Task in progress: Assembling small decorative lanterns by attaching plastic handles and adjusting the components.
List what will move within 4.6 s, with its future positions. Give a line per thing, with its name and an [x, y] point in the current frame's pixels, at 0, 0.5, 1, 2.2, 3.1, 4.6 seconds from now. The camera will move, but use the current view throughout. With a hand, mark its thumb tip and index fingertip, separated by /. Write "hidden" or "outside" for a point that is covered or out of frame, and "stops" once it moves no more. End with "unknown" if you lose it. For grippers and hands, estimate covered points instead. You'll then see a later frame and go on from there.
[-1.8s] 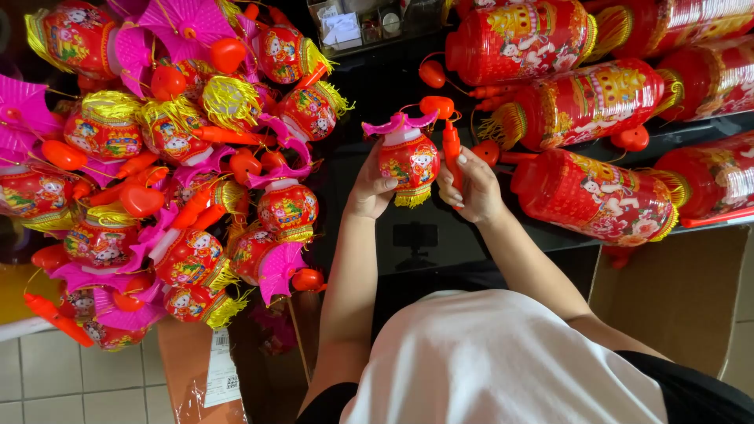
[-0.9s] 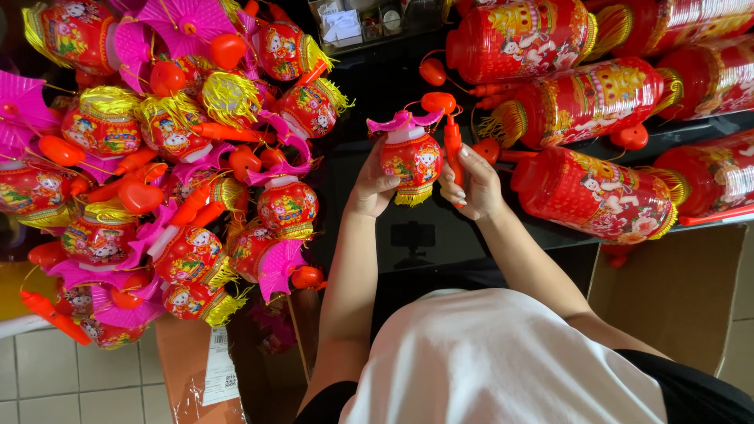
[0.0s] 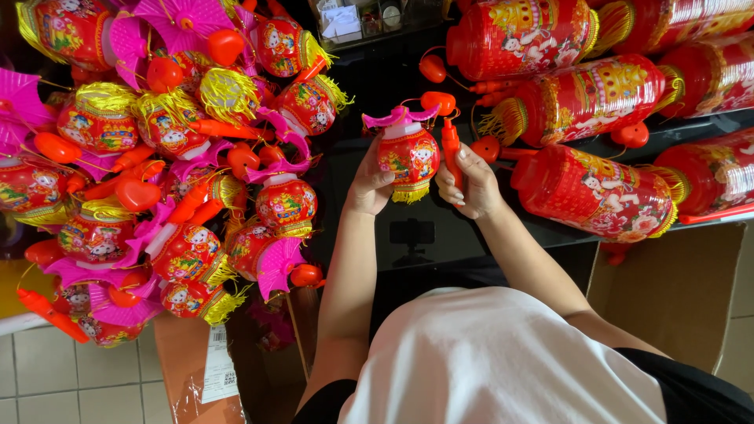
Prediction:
round red lantern with pink roof: [408, 154] [407, 154] [407, 153] [410, 170] [422, 209] [442, 234]
orange plastic lantern handle: [451, 152] [450, 153] [450, 157] [460, 183] [464, 185] [483, 206]
left hand: [395, 175]/[393, 125] [394, 175]/[391, 127] [393, 176]/[390, 128] [396, 182]/[403, 157] [434, 233]/[415, 182] [419, 276]/[433, 257]
right hand: [461, 150]/[442, 153] [457, 152]/[441, 147] [456, 153]/[441, 149] [460, 167]/[443, 175] [463, 202]/[457, 184] [488, 237]/[482, 220]

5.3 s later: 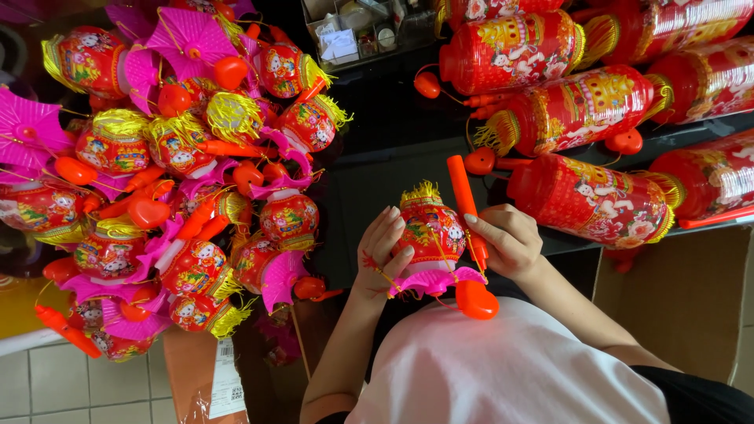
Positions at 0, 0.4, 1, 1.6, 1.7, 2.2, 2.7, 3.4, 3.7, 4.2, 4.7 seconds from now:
round red lantern with pink roof: [430, 236] [435, 231] [432, 232] [414, 224] [415, 217] [409, 205] [367, 189] [346, 206] stops
orange plastic lantern handle: [467, 208] [468, 206] [466, 206] [467, 217] [467, 219] [465, 201] [448, 179] [450, 191] [441, 185] [432, 178] [432, 176]
left hand: [405, 276]/[421, 253] [405, 276]/[422, 250] [404, 276]/[421, 252] [410, 249]/[405, 204] [430, 247]/[412, 201] [398, 204]/[391, 199] [398, 195]/[357, 177] [444, 168]/[456, 156] [428, 166]/[439, 154] [419, 167]/[428, 153] [414, 165]/[423, 150]
right hand: [472, 234]/[468, 219] [472, 236]/[470, 215] [471, 233]/[468, 217] [466, 225]/[462, 206] [467, 212]/[463, 212] [469, 172]/[451, 191] [454, 167]/[440, 184] [453, 180]/[438, 187] [447, 186]/[434, 192] [443, 194]/[437, 186] [460, 186]/[453, 190]

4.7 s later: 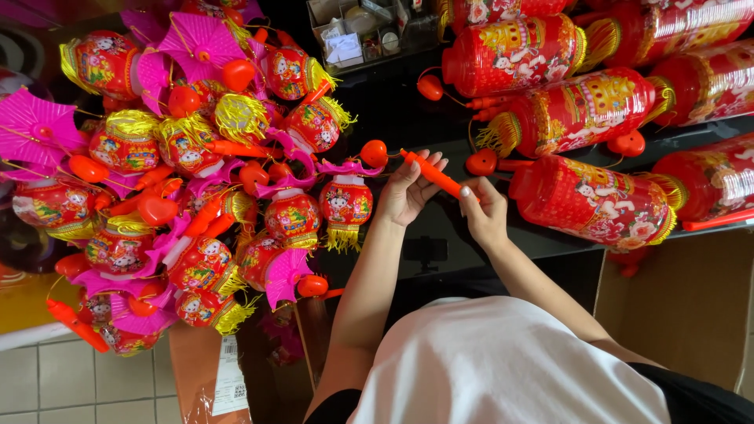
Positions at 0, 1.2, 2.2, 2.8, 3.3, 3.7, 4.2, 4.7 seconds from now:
orange plastic lantern handle: [435, 175] [440, 176] [440, 179] [435, 188] [412, 217] [431, 133] [422, 174] [422, 143]
pair of blue and white batteries: hidden hidden hidden hidden [405, 180] [416, 191] hidden hidden
left hand: [417, 165]/[427, 151] [416, 164]/[425, 151] [415, 165]/[425, 153] [408, 158]/[423, 152] [400, 154]/[417, 155] [410, 156]/[433, 158] [402, 156]/[419, 155] [394, 156]/[413, 150]
right hand: [463, 186]/[456, 190] [458, 189]/[460, 196] [454, 192]/[456, 196] [440, 207]/[447, 201] [404, 222]/[401, 212] [436, 113]/[434, 111] [413, 193]/[420, 162] [420, 163]/[430, 143]

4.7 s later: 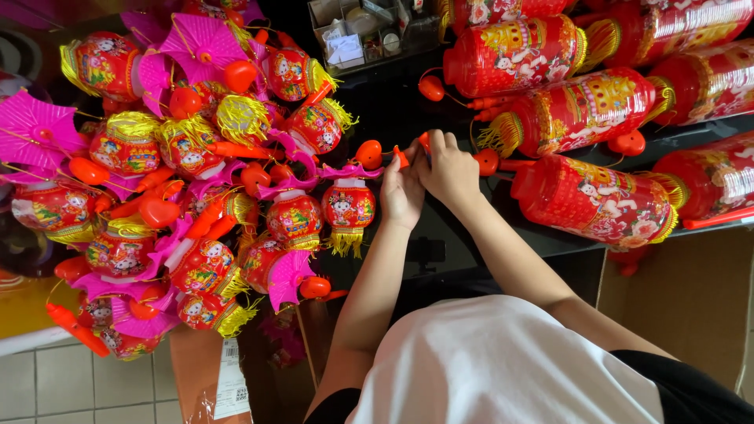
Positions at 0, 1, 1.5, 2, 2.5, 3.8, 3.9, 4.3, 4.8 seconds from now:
orange plastic lantern handle: [424, 141] [441, 185] [435, 182] [441, 187] [440, 186] [442, 176] stops
left hand: [396, 154]/[416, 148] [412, 166]/[420, 153] [412, 162]/[420, 152] [422, 167]/[424, 153] [424, 166]/[424, 151] [427, 166]/[427, 148] stops
right hand: [422, 161]/[433, 142] [443, 202]/[444, 191] [445, 196]/[445, 196] [444, 197]/[452, 190] [441, 196]/[452, 190] [449, 188]/[458, 184] [438, 192]/[457, 176] [448, 189]/[458, 181] [438, 193]/[456, 173]

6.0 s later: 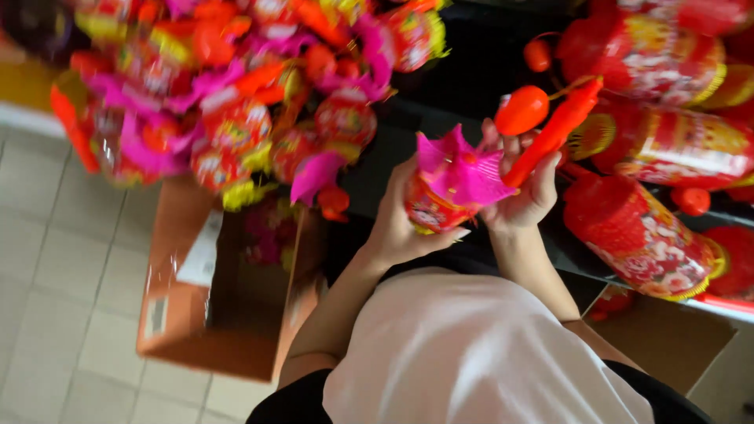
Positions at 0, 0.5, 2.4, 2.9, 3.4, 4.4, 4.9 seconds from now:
round red lantern with pink roof: [445, 188] [231, 265] hidden hidden hidden hidden hidden
orange plastic lantern handle: [554, 132] [234, 236] hidden hidden hidden hidden hidden
round red lantern with pink roof: [410, 38] hidden hidden hidden [642, 80] [542, 108] [529, 157]
round red lantern with pink roof: [345, 121] [345, 121] [395, 90] [391, 53] [427, 61] [433, 55] [433, 55]
left hand: [456, 232]/[417, 153] [235, 268]/[207, 272] [421, 117]/[361, 97] [385, 78]/[313, 72] [393, 86]/[372, 113] [480, 146]/[473, 102] [427, 158]/[421, 126]
right hand: [555, 162]/[521, 143] [249, 255]/[238, 246] unknown

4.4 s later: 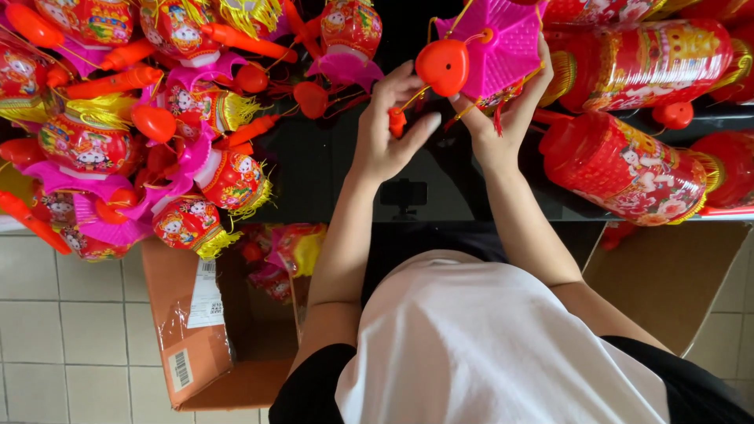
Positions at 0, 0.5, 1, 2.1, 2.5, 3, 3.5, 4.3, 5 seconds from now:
round red lantern with pink roof: [495, 53] [492, 107] [489, 118] [494, 117] [487, 112] [463, 103] [462, 136] [440, 123] [452, 100]
round red lantern with pink roof: [295, 250] [295, 250] [337, 226] [186, 19] [298, 105] [289, 145] stops
left hand: [431, 119]/[413, 70] [375, 147]/[361, 112] [374, 237]/[339, 210] [190, 28]/outside [403, 125]/[357, 78] [375, 80]/[397, 88] [407, 59]/[426, 83] [378, 41]/[407, 60] [386, 2]/[416, 23]
right hand: [455, 95]/[536, 37] [464, 140]/[496, 100] [470, 164]/[479, 128] [481, 158]/[490, 114] [470, 152]/[499, 109] [445, 141]/[502, 81] [479, 104]/[483, 44] [478, 78]/[472, 76] [477, 120]/[462, 85]

